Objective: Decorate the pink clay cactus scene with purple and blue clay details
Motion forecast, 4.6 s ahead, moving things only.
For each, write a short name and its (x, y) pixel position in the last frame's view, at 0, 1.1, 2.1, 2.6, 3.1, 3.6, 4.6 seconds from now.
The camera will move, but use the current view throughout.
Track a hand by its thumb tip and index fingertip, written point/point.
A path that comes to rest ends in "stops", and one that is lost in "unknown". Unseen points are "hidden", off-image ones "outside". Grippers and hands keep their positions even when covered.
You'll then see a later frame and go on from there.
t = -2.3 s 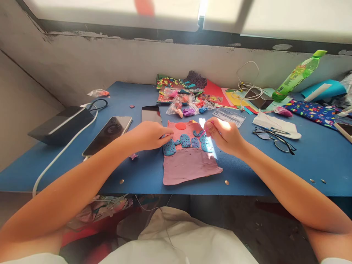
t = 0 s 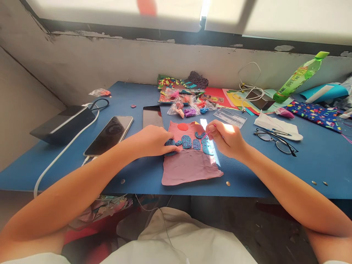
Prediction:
thin pink sculpting tool: (208, 135) (207, 136) (197, 132) (194, 132) (191, 136) (207, 130) (199, 136)
left hand: (180, 148)/(170, 141) (180, 148)/(170, 141) (179, 139)/(176, 140) (176, 133)/(169, 138) (186, 140)/(176, 141) (179, 134)/(160, 146) (166, 121)/(166, 121)
right hand: (212, 128)/(208, 136) (209, 131)/(209, 139) (203, 133)/(202, 133) (205, 133)/(199, 132) (202, 136)/(199, 137) (200, 139)/(197, 142) (194, 143)/(194, 146)

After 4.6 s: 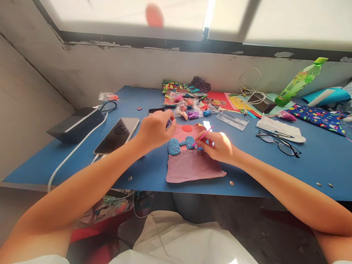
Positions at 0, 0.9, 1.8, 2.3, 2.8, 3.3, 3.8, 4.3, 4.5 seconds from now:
thin pink sculpting tool: (202, 136) (203, 136) (205, 133) (209, 133) (205, 136) (211, 136) (204, 139) (207, 143) (208, 143)
purple clay lump: (168, 124) hidden hidden hidden hidden (177, 129) (186, 146) stops
left hand: (172, 122)/(171, 122) (166, 126)/(175, 124) (171, 130)/(178, 130) (171, 128)/(181, 130) (180, 129)/(174, 132) (178, 111)/(187, 133) (182, 157)/(191, 153) (184, 162)/(180, 163) (185, 161)/(182, 163)

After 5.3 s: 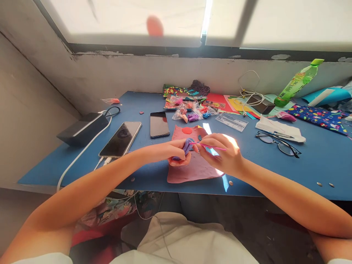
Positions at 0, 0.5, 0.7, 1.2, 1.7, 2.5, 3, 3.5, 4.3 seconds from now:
thin pink sculpting tool: (209, 146) (211, 143) (218, 140) (210, 143) (223, 116) (218, 121) (222, 122) (213, 131) (216, 141)
purple clay lump: (186, 147) (187, 140) (183, 133) (186, 137) (199, 118) (197, 126) (195, 127) (195, 132) (195, 142)
left hand: (186, 161)/(183, 160) (195, 145)/(189, 148) (190, 138)/(185, 141) (191, 142)/(189, 147) (200, 123)/(202, 125) (198, 128)/(201, 129) (199, 133)/(203, 124) (186, 139)/(202, 121) (185, 137)/(198, 120)
right hand: (199, 145)/(200, 148) (202, 142)/(203, 144) (205, 139)/(206, 142) (201, 142)/(200, 145) (218, 119)/(218, 122) (214, 121)/(216, 126) (211, 124)/(212, 130) (203, 135)/(203, 138) (201, 143)/(193, 130)

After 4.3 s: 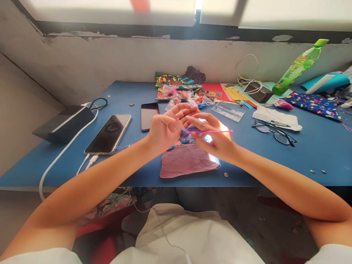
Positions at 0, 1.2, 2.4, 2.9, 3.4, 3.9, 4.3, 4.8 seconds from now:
thin pink sculpting tool: (210, 132) (216, 123) (221, 117) (220, 116) (235, 118) (233, 125) (219, 117) (214, 130)
purple clay lump: (187, 133) (195, 125) (198, 121) (195, 120) (199, 125) (195, 127) (194, 122) (190, 128)
left hand: (176, 129)/(190, 109) (197, 123)/(207, 117) (199, 126)/(205, 121) (198, 121)/(195, 119) (195, 124)/(199, 120) (197, 123)/(199, 135) (193, 118)/(196, 119) (198, 120)/(198, 124)
right hand: (194, 135)/(185, 121) (198, 125)/(188, 115) (207, 117)/(198, 113) (201, 121)/(196, 120) (206, 111)/(205, 133) (201, 118)/(204, 136) (206, 109)/(217, 127) (191, 135)/(195, 137)

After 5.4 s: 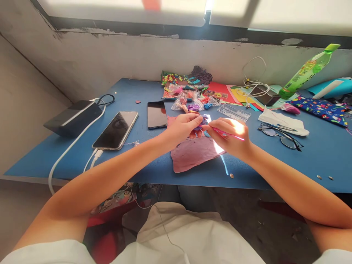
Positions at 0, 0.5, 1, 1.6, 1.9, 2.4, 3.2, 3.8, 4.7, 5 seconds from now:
thin pink sculpting tool: (224, 133) (227, 124) (222, 113) (226, 113) (233, 110) (235, 121) (227, 113) (223, 123) (227, 122) (229, 122)
purple clay lump: (202, 122) (201, 120) (201, 119) (201, 122) (201, 118) (201, 117) (200, 121) (196, 125) (200, 118) (199, 114)
left hand: (203, 117)/(205, 126) (199, 116)/(202, 126) (198, 117)/(203, 125) (203, 120)/(203, 126) (207, 124)/(204, 118) (209, 120)/(205, 121) (198, 115)/(201, 124) (204, 133)/(199, 132) (202, 123)/(201, 120) (199, 114)/(196, 114)
right hand: (201, 130)/(210, 135) (207, 122)/(210, 128) (206, 122)/(203, 126) (204, 125)/(206, 125) (209, 120)/(211, 122) (216, 121)/(209, 125) (211, 116)/(211, 120) (202, 127)/(203, 135) (210, 120)/(208, 122) (212, 120)/(209, 123)

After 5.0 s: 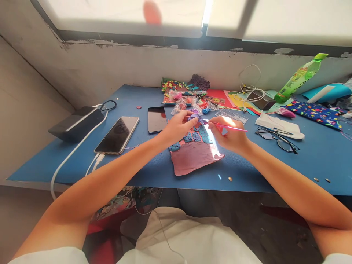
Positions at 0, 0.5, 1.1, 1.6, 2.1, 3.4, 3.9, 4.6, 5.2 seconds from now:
thin pink sculpting tool: (225, 127) (230, 124) (225, 122) (227, 117) (224, 123) (229, 121) (233, 122) (228, 130) (226, 123)
purple clay lump: (197, 120) (202, 127) (197, 125) (193, 122) (201, 123) (200, 119) (203, 118) (200, 126) (202, 124)
left hand: (197, 119)/(195, 119) (200, 122)/(203, 129) (205, 125)/(203, 130) (198, 124)/(199, 127) (199, 126)/(207, 126) (203, 119)/(206, 122) (206, 122)/(206, 124) (200, 127)/(204, 123) (201, 126)/(203, 123)
right hand: (209, 125)/(207, 128) (206, 128)/(209, 129) (210, 122)/(212, 129) (221, 115)/(220, 127) (210, 122)/(211, 131) (213, 119)/(212, 126) (209, 121)/(211, 123) (202, 133)/(204, 133) (207, 126)/(205, 130)

